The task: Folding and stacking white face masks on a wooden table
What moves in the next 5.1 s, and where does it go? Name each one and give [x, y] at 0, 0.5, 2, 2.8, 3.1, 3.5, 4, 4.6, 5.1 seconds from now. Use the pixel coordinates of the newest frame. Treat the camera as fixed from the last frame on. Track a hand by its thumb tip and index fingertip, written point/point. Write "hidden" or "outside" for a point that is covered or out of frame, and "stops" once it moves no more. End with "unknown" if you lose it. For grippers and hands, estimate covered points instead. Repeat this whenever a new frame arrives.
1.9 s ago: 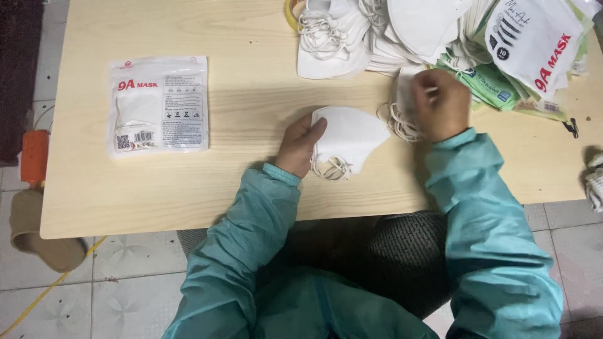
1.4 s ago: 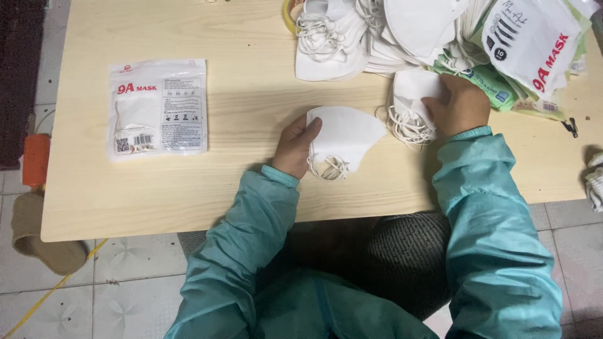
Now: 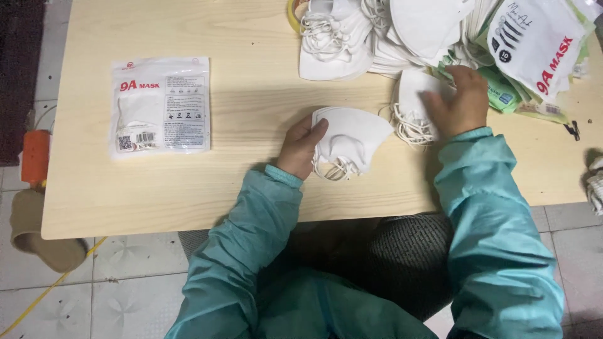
stack of white folded masks: [348, 140] [342, 138] [343, 141] [349, 141] [341, 142] [343, 143] [336, 145] [343, 146] [351, 148]
white folded mask: [422, 100] [421, 99] [351, 138] [354, 139] [345, 139] hidden hidden hidden hidden
white folded mask: hidden hidden [443, 105] [433, 103] [402, 115] [357, 141] [369, 133] [352, 142] [358, 145]
left hand: [322, 122]/[325, 112] [319, 123]/[324, 114] [321, 121]/[325, 113] [326, 128]/[329, 117] [323, 126]/[326, 115] [321, 123]/[324, 114] [320, 122]/[324, 115] [324, 124]/[327, 117] [335, 138]/[338, 116]
right hand: [426, 94]/[444, 72] [446, 87]/[451, 78] [363, 118]/[368, 113] [442, 96]/[455, 77] [422, 92]/[427, 86] [364, 122]/[367, 116] [379, 110]/[382, 103] [360, 123]/[362, 119] [417, 105]/[441, 72]

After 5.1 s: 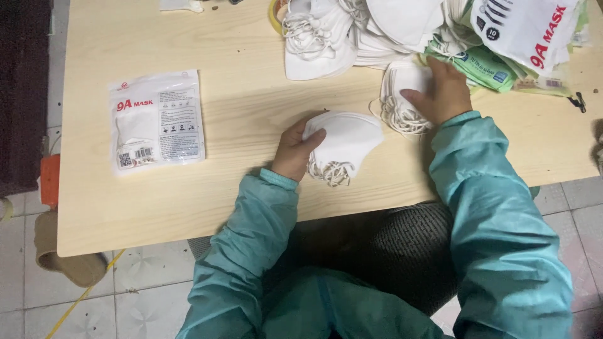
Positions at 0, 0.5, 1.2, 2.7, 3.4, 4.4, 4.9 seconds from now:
stack of white folded masks: [340, 144] [339, 144] [328, 141] [340, 143] [337, 146] [309, 125] [313, 135]
white folded mask: [415, 90] [415, 91] [366, 128] [343, 141] hidden hidden hidden
white folded mask: hidden hidden [426, 80] [415, 91] [340, 143] hidden hidden
left hand: [323, 135]/[324, 112] [320, 134]/[321, 112] [315, 124]/[315, 111] [321, 134]/[320, 114] [322, 126]/[320, 114] [275, 134]/[271, 110] [286, 135]/[266, 108]
right hand: [407, 93]/[428, 56] [413, 97]/[435, 62] [377, 105]/[382, 93] [415, 98]/[433, 70] [340, 134]/[344, 113] [318, 158]/[323, 119] [322, 156]/[324, 128]

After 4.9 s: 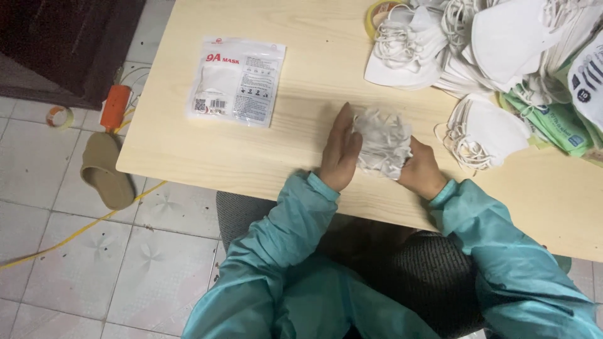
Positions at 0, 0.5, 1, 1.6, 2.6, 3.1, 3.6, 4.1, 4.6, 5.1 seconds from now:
stack of white folded masks: [382, 142] [387, 149] [407, 136] [396, 141] [383, 160] [379, 160] [375, 159] [380, 157] stops
left hand: [359, 134]/[347, 103] [335, 117]/[345, 113] [389, 133]/[391, 113] [377, 109]/[379, 100] [375, 97]/[387, 131] [364, 107]/[372, 113] [357, 109]/[355, 104] [366, 106]/[362, 100] [372, 110]/[369, 100] [366, 104]/[367, 106]
right hand: [380, 165]/[391, 139] [397, 155]/[399, 131] [462, 136]/[458, 101] [408, 150]/[417, 133] [396, 169]/[401, 137] [399, 163]/[396, 143] [399, 163]/[397, 141] [392, 167]/[396, 139] [400, 159]/[406, 125] [389, 173]/[396, 140]

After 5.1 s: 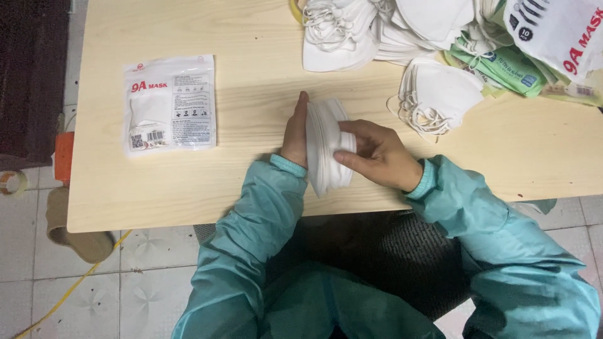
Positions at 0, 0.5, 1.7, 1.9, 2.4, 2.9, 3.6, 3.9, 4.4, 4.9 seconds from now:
stack of white folded masks: [330, 145] [332, 146] [332, 144] [332, 144] [332, 143] [332, 142] [340, 138] [344, 139] [324, 123] [323, 124]
white folded mask: [448, 92] [448, 92] [448, 92] [448, 92] [448, 92] [448, 92] [448, 92] [448, 92] [448, 92] [429, 91]
left hand: [302, 96]/[310, 95] [303, 95]/[316, 99] [302, 93]/[319, 101] [303, 92]/[320, 101] [301, 92]/[318, 105] [302, 90]/[319, 100] [314, 96]/[323, 98] [343, 117]/[334, 97] [309, 103]/[311, 93] [306, 105]/[310, 95]
right hand: [338, 162]/[336, 127] [333, 165]/[331, 131] [335, 162]/[332, 122] [337, 161]/[334, 118] [328, 169]/[327, 128] [336, 161]/[335, 121] [352, 142]/[355, 95] [360, 135]/[356, 98] [433, 91]/[453, 59] [446, 82]/[442, 79]

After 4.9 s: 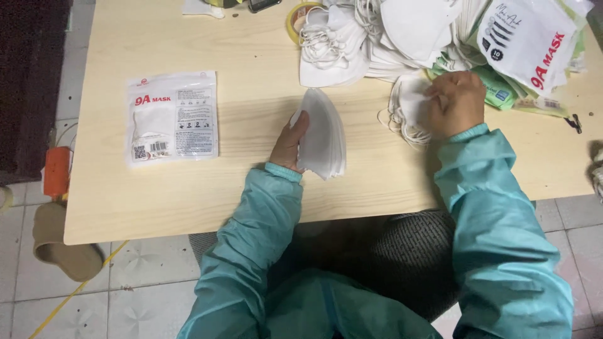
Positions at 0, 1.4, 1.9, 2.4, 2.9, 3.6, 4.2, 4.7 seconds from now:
stack of white folded masks: [320, 134] [350, 100] [348, 116] [345, 125] [301, 97] [275, 105] [267, 176] [304, 212]
white 9A mask bag with black stripes: [526, 40] [526, 40] [526, 40] [526, 40] [538, 37] [412, 101] [332, 139] [327, 137]
left hand: [305, 115]/[308, 107] [318, 123]/[307, 93] [334, 135]/[326, 116] [332, 143]/[332, 121] [311, 119]/[298, 107] [291, 121]/[271, 114] [276, 196]/[264, 184] [300, 228]/[293, 217]
right hand: [432, 96]/[428, 94] [370, 121]/[378, 95] [353, 141]/[364, 96] [348, 144]/[353, 120] [471, 73]/[476, 56] [371, 119]/[373, 112] [312, 204]/[310, 191] [328, 258]/[323, 226]

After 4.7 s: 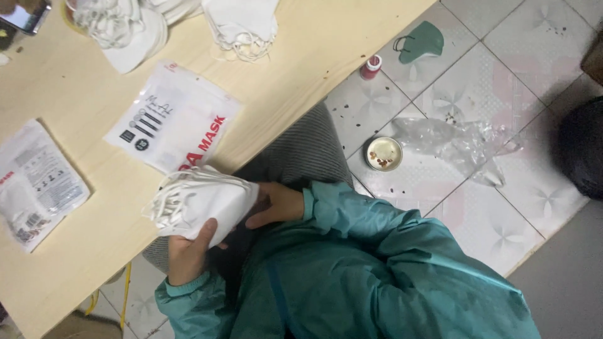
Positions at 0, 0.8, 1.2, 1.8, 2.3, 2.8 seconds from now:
stack of white folded masks: [204, 202] [284, 130] [321, 78] [274, 78] [209, 139] [214, 143]
white 9A mask bag with black stripes: [173, 121] [189, 109] [201, 119] [179, 130] [167, 143] [155, 146]
left hand: [208, 219]/[202, 212] [223, 168]/[206, 151] [238, 80]/[217, 72] [215, 145]/[200, 119] [203, 135]/[200, 125] [169, 157]/[167, 151]
right hand: [252, 226]/[237, 200] [284, 151]/[277, 115] [320, 93]/[326, 62] [272, 89]/[278, 65] [217, 147]/[212, 126] [230, 146]/[225, 138]

